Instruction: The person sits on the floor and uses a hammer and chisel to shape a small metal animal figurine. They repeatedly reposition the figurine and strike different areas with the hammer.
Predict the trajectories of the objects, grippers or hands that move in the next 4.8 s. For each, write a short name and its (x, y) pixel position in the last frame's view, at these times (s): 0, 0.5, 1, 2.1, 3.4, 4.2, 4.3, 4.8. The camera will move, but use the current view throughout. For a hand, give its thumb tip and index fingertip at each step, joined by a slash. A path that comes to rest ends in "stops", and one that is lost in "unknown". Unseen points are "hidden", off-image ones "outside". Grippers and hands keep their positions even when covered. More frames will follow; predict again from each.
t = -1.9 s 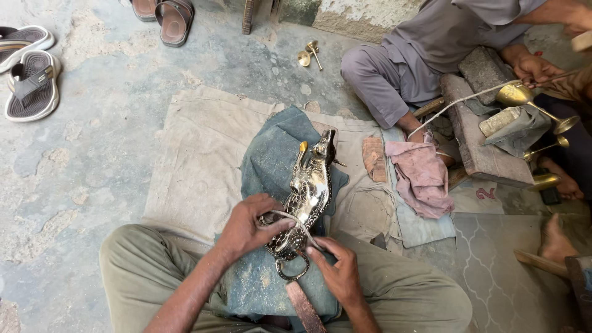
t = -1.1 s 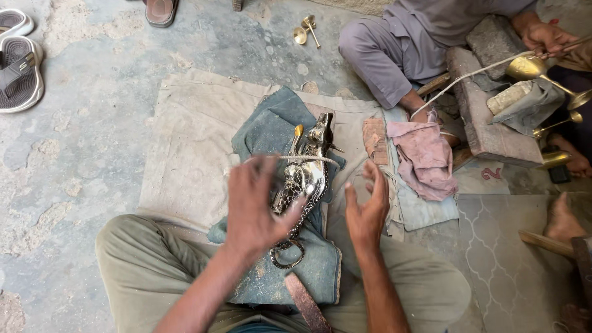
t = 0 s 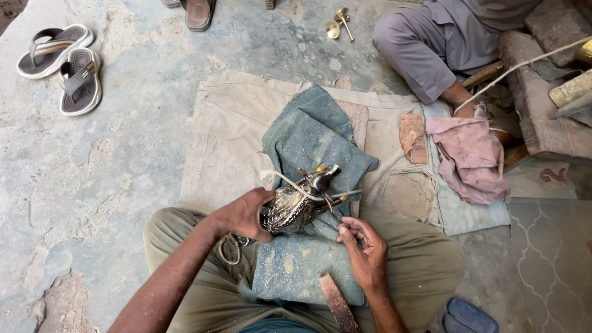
engraved metal animal figurine: (291, 205) (302, 213) (286, 208) (284, 215) (290, 224) stops
wooden stick mallet: (340, 306) (340, 306) (340, 306) (340, 306) (502, 256) (450, 229) (441, 232) (485, 226)
left hand: (268, 241)/(276, 192) (285, 248)/(282, 203) (268, 237)/(256, 208) (268, 255)/(271, 196) (365, 192)/(390, 174) (358, 197)/(383, 183) (356, 199)/(383, 183) (351, 197)/(374, 177)
right hand: (343, 229)/(343, 219) (335, 237)/(336, 228) (322, 247)/(332, 214) (360, 188)/(381, 162) (444, 295)/(463, 278) (437, 271)/(452, 248) (437, 268)/(454, 250) (433, 271)/(448, 257)

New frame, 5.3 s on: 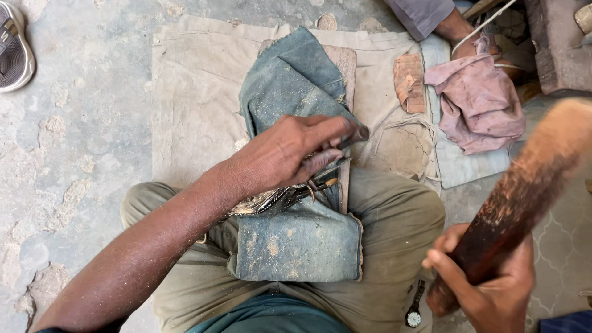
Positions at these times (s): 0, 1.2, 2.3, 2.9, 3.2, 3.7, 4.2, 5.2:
wooden stick mallet: (513, 203) (475, 207) (445, 197) (457, 190) (416, 190) (515, 212) (493, 242) (467, 235)
small metal chisel: (350, 139) (356, 156) (348, 156) (350, 151) (341, 154) (355, 145) (368, 161) (368, 172)
left hand: (340, 156)/(352, 131) (334, 162)/(360, 140) (331, 164)/(349, 141) (333, 162)/(354, 138) (331, 164)/(350, 137) (343, 156)/(366, 128) (331, 156)/(379, 149) (338, 159)/(377, 159)
right hand: (434, 253)/(460, 229) (439, 227)/(461, 218) (436, 219)/(455, 210) (436, 218)/(460, 204) (432, 220)/(452, 208) (440, 258)/(470, 244) (420, 260)/(446, 251) (420, 256)/(442, 250)

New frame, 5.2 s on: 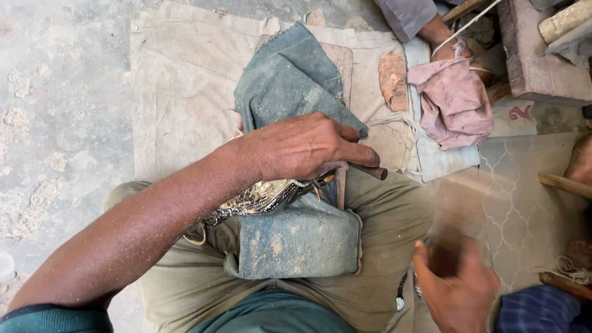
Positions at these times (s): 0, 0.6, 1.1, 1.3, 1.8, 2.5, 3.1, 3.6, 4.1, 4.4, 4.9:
engraved metal animal figurine: (264, 195) (264, 195) (264, 195) (264, 195) (264, 195) (264, 195) (264, 195) (264, 195) (251, 178) (247, 177) (251, 172)
wooden stick mallet: (455, 227) (413, 221) (507, 271) (415, 228) (435, 221) (420, 156) (467, 206) (404, 247) (336, 282) stops
small metal chisel: (366, 169) (360, 167) (363, 165) (361, 152) (352, 168) (337, 146) (352, 177) (175, 156) hidden hidden hidden
left hand: (337, 157)/(375, 157) (335, 159)/(372, 153) (339, 161)/(374, 155) (344, 159)/(374, 140) (335, 179)/(369, 157) (324, 166)/(335, 135) (331, 164)/(356, 165) (183, 164)/(191, 155) (191, 221)/(207, 195) (203, 219)/(216, 192) (202, 202)/(220, 180)
right hand: (409, 247)/(429, 241) (403, 250)/(421, 246) (415, 247)/(430, 248) (379, 248)/(394, 239) (379, 249)/(398, 237) (448, 200)/(451, 165) (403, 237)/(426, 227) (370, 283)/(380, 263) (350, 255)/(366, 241) (321, 185)/(333, 156) (313, 136)/(310, 128)

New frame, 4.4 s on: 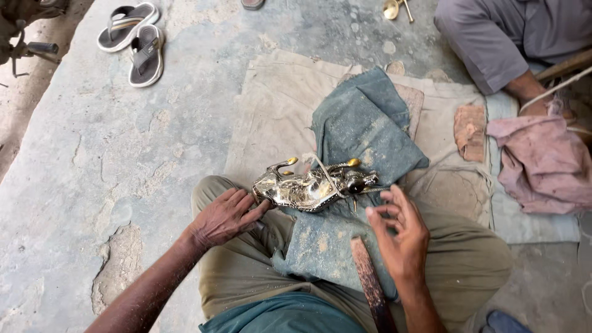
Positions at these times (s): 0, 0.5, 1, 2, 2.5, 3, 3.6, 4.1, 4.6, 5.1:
engraved metal animal figurine: (305, 190) (307, 187) (347, 200) (330, 249) (323, 270) (312, 260) (319, 274) (351, 259) stops
short white rope: (327, 176) (327, 176) (327, 176) (327, 176) (327, 176) (327, 176) (350, 228) (332, 270) (334, 293) (337, 295)
wooden stick mallet: (372, 287) (372, 287) (372, 287) (372, 287) (372, 287) (372, 287) (372, 287) (372, 287) (372, 287) (382, 327)
small metal chisel: hidden hidden hidden hidden hidden hidden hidden (283, 295) (288, 305) (293, 315)
blue denim cloth: (359, 153) (359, 153) (359, 153) (342, 168) (346, 188) (386, 160) stops
left hand: (260, 217)/(276, 196) (263, 202)/(282, 186) (325, 281)/(336, 265) unknown
right hand: (371, 212)/(389, 187) (373, 166)/(371, 160) (392, 122)/(383, 110) (362, 125)/(362, 113) (402, 157)/(399, 139) (378, 247)/(379, 225) (362, 262)/(369, 256) (371, 277)/(380, 265) (378, 265)/(380, 251) (375, 329)/(385, 318)

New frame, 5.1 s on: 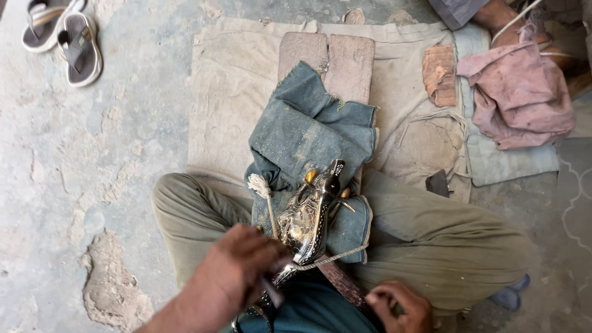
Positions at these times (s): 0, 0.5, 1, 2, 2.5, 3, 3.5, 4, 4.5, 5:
wooden stick mallet: (352, 290) (415, 270) (474, 156) (455, 114) (448, 191) (443, 234) (462, 234) (431, 256) (494, 212) (432, 206)
small metal chisel: (270, 290) (318, 153) (331, 154) (340, 156) (364, 169) (376, 203) (378, 199) (371, 219) (367, 165) (373, 173)
left hand: (283, 268)/(289, 247) (320, 178)/(318, 168) (335, 176)/(322, 158) (338, 182)/(336, 154) (352, 189)/(368, 158) (361, 191)/(370, 191) (363, 195)/(387, 188) (356, 211)/(385, 212) (351, 184)/(368, 155) (353, 193)/(382, 163)
right hand: (362, 287)/(372, 275) (389, 284)/(400, 265) (446, 223)/(462, 175) (457, 186)/(440, 139) (454, 235)/(460, 199) (402, 272)/(421, 256) (408, 262)/(425, 254) (416, 270)/(426, 276) (433, 255)/(459, 225) (421, 256)/(435, 228)

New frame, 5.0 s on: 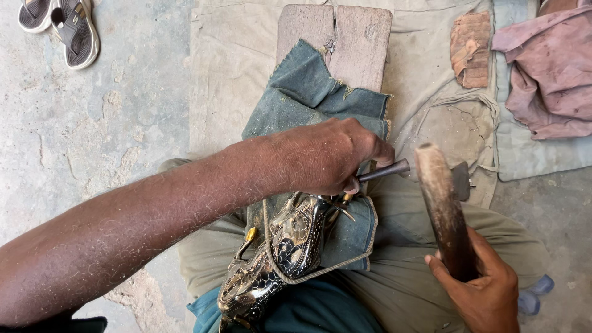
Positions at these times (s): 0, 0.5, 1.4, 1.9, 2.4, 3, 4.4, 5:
wooden stick mallet: (446, 217) (462, 213) (430, 136) (486, 111) (394, 145) (418, 167) (503, 189) (490, 214)
small metal chisel: (381, 172) (381, 177) (326, 151) (313, 169) (310, 172) (319, 170) (384, 156) (387, 164)
left hand: (358, 193)/(393, 161) (356, 196)/(391, 168) (329, 182)/(318, 151) (325, 192)/(310, 155) (324, 191)/(305, 161) (331, 191)/(315, 160) (365, 175)/(389, 145) (361, 171)/(393, 156)
right hand: (432, 258)/(450, 229) (442, 257)/(460, 223) (488, 165)/(450, 124) (462, 163)/(458, 135) (477, 206)/(474, 131) (496, 205)/(483, 130) (460, 232)/(479, 206) (441, 252)/(460, 224)

